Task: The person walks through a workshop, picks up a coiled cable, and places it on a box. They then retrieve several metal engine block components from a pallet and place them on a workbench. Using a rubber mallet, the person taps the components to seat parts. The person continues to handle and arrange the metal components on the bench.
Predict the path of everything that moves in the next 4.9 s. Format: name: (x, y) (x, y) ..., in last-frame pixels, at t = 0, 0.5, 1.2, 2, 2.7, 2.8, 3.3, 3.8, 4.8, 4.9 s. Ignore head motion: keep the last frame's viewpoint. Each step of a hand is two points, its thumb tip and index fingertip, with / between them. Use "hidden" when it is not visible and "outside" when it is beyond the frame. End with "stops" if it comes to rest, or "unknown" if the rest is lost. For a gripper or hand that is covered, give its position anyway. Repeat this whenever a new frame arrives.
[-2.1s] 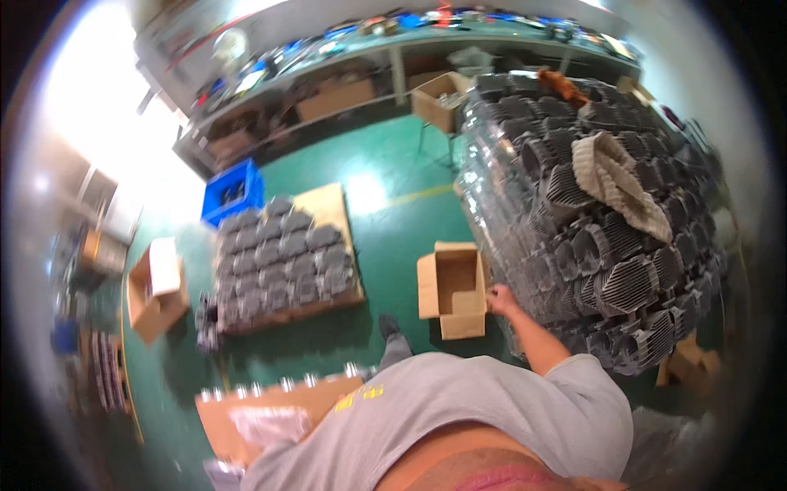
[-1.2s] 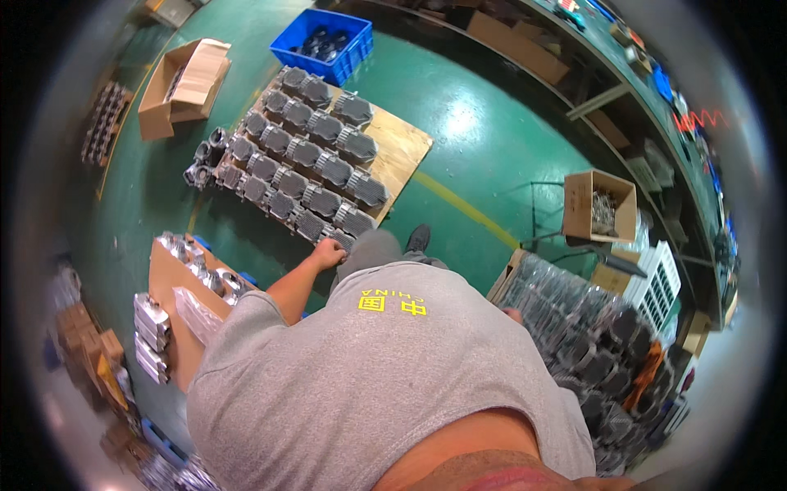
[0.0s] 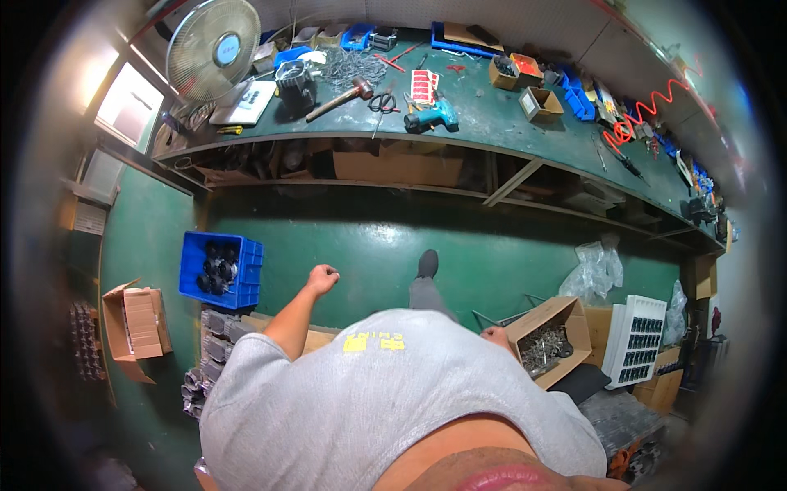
teal cordless drill: (433, 117) (433, 117) (425, 123) (462, 78) (466, 83) stops
thin T-handle wrench: (376, 124) (376, 124) (378, 124) (394, 92) hidden hidden hidden hidden hidden hidden
yellow-handled pliers: (411, 106) (411, 106) (411, 106) (410, 113) (386, 63) (383, 63) (385, 75) stops
red sticker sheets: (424, 87) (424, 87) (424, 87) (424, 87) (418, 88) (417, 90) (424, 88) (435, 65) stops
wooden-handled mallet: (342, 98) (342, 98) (342, 98) (342, 98) (342, 98) (342, 98) (342, 98) (342, 98) (369, 61) (369, 61)
left hand: (336, 277)/(334, 276) (362, 182)/(353, 171) (376, 142)/(371, 138) (416, 111)/(394, 103) (392, 75)/(384, 61) (397, 80)/(390, 68) (419, 122)/(419, 121) (414, 85)/(410, 79) (374, 60)/(370, 50) (370, 75)/(365, 66)
right hand: (482, 329)/(483, 329) (456, 168)/(454, 152) (433, 128)/(427, 118) (469, 82)/(462, 71) (421, 92)/(420, 74) (422, 95)/(421, 76) (435, 84)/(436, 79) (432, 82)/(426, 91) (408, 116)/(407, 120) (398, 117)/(398, 122)

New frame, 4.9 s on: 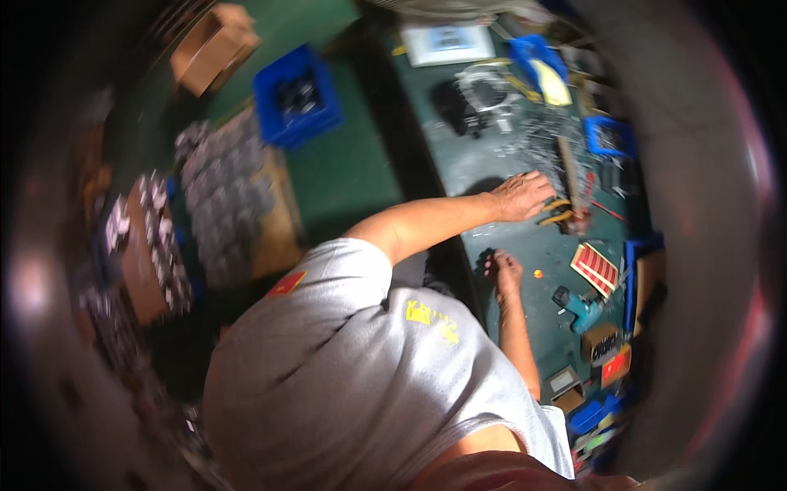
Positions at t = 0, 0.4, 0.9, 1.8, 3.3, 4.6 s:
finned metal engine block: hidden (254, 197) (254, 197) (261, 190) (257, 177) (520, 223)
left hand: (536, 209)/(549, 197) (310, 285)/(307, 283) (292, 262)/(280, 259) (271, 194)/(249, 197) (251, 207)/(232, 167) (305, 213)/(310, 200)
right hand: (498, 254)/(494, 254) (446, 245)/(445, 245) (421, 244)/(427, 248) (407, 203)/(414, 207) (254, 188)/(262, 190) (531, 242)/(530, 237)

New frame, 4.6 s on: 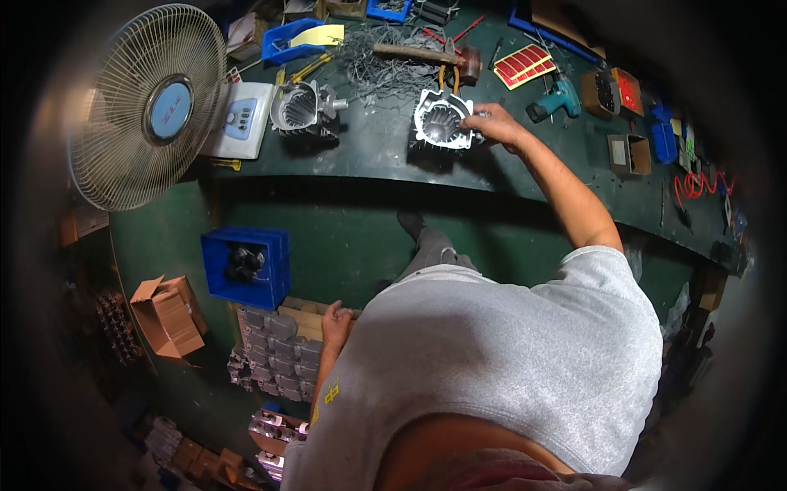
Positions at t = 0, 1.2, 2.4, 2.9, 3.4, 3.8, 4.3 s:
finned metal engine block: (337, 346) (337, 346) (337, 346) (337, 346) (346, 333) (391, 352) (414, 381)
finned metal engine block: (308, 355) (308, 355) (308, 355) (308, 355) (310, 356) (310, 348) (312, 287)
left hand: (349, 312)/(340, 302) (370, 321)/(359, 315) (386, 376)/(382, 388) (346, 355)/(340, 372) (349, 349)/(339, 364) (379, 365)/(381, 377) (410, 400)/(400, 409)
right hand: (465, 123)/(461, 120) (486, 166)/(487, 170) (325, 305)/(324, 297) (312, 352)/(302, 332) (316, 356)/(300, 337) (323, 341)/(302, 336) (336, 291)/(303, 267)

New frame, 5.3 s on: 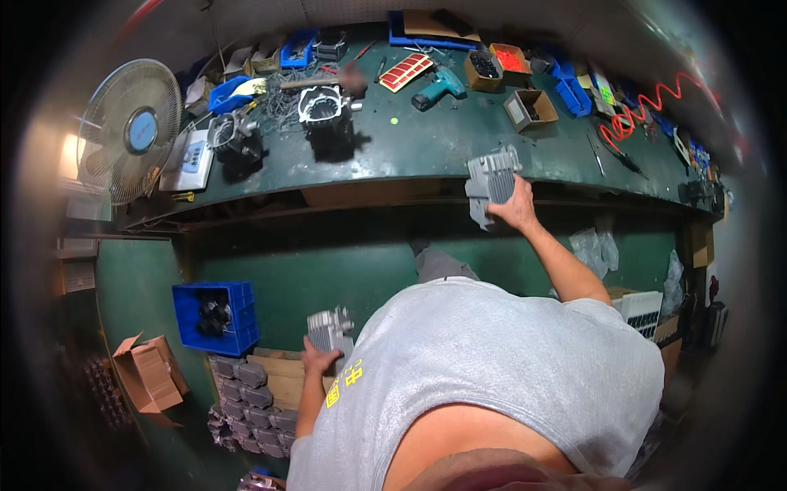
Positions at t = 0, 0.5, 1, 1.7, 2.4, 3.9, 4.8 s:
finned metal engine block: (330, 334) (390, 185) (387, 189) (423, 160) (434, 118) (415, 132) (418, 129)
finned metal engine block: (494, 182) (496, 93) (505, 124) (506, 117) (506, 117) (506, 117) (499, 126)
left hand: (338, 353)/(303, 334) (391, 207)/(352, 177) (382, 208)/(353, 174) (413, 185)/(391, 138) (420, 134)/(399, 127) (399, 141)/(394, 149) (400, 140)/(395, 148)
right hand: (491, 206)/(516, 174) (481, 118)/(513, 100) (483, 150)/(518, 144) (462, 144)/(435, 165) (449, 123)/(449, 107) (518, 152)/(531, 146) (501, 167)/(502, 161)

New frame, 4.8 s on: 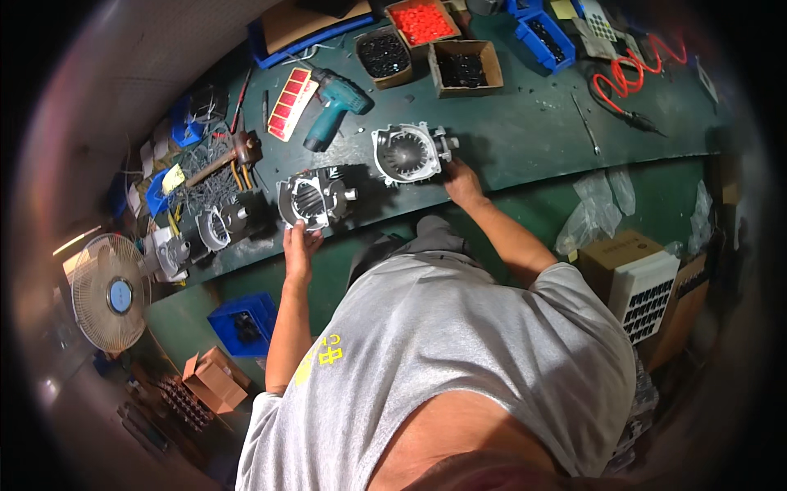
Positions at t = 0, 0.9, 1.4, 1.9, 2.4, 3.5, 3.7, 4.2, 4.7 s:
finned metal engine block: (312, 200) (317, 200) (332, 180) (338, 162) stops
finned metal engine block: (411, 153) (404, 157) (473, 126) (499, 119) (500, 124) (501, 131) (494, 130) stops
left hand: (299, 223)/(303, 222) (312, 215)/(314, 209) (324, 200)/(328, 194) (321, 180)/(328, 182) (424, 176)/(412, 170) (474, 132)/(440, 107) (454, 154)/(433, 135) (426, 226)/(417, 218) (499, 218)/(489, 210)
right hand: (444, 174)/(444, 163) (437, 147)/(442, 134) (493, 125)/(493, 117) (513, 120)/(514, 115) (516, 128)/(515, 122) (545, 177)/(540, 174) (538, 202)/(539, 194) (580, 159)/(587, 152) (578, 145)/(578, 138)

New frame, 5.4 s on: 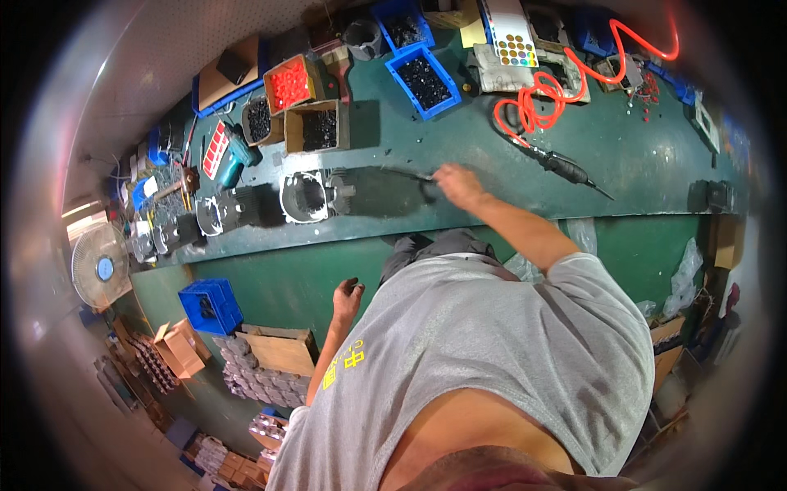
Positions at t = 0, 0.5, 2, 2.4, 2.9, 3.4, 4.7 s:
flat metal blade tool: (408, 173) (412, 115) (417, 119) (417, 119) hidden hidden hidden
left hand: (360, 285)/(356, 278) (349, 290)/(345, 283) (361, 309)/(355, 304) (368, 342)/(365, 340) (384, 367)/(387, 367) (347, 374)/(351, 373) (263, 372)/(267, 375)
right hand: (447, 180)/(444, 175) (450, 139)/(448, 127) (481, 160)/(479, 163) (381, 239)/(378, 233) (375, 222)/(377, 216) (271, 282)/(272, 281) (203, 305)/(205, 305)

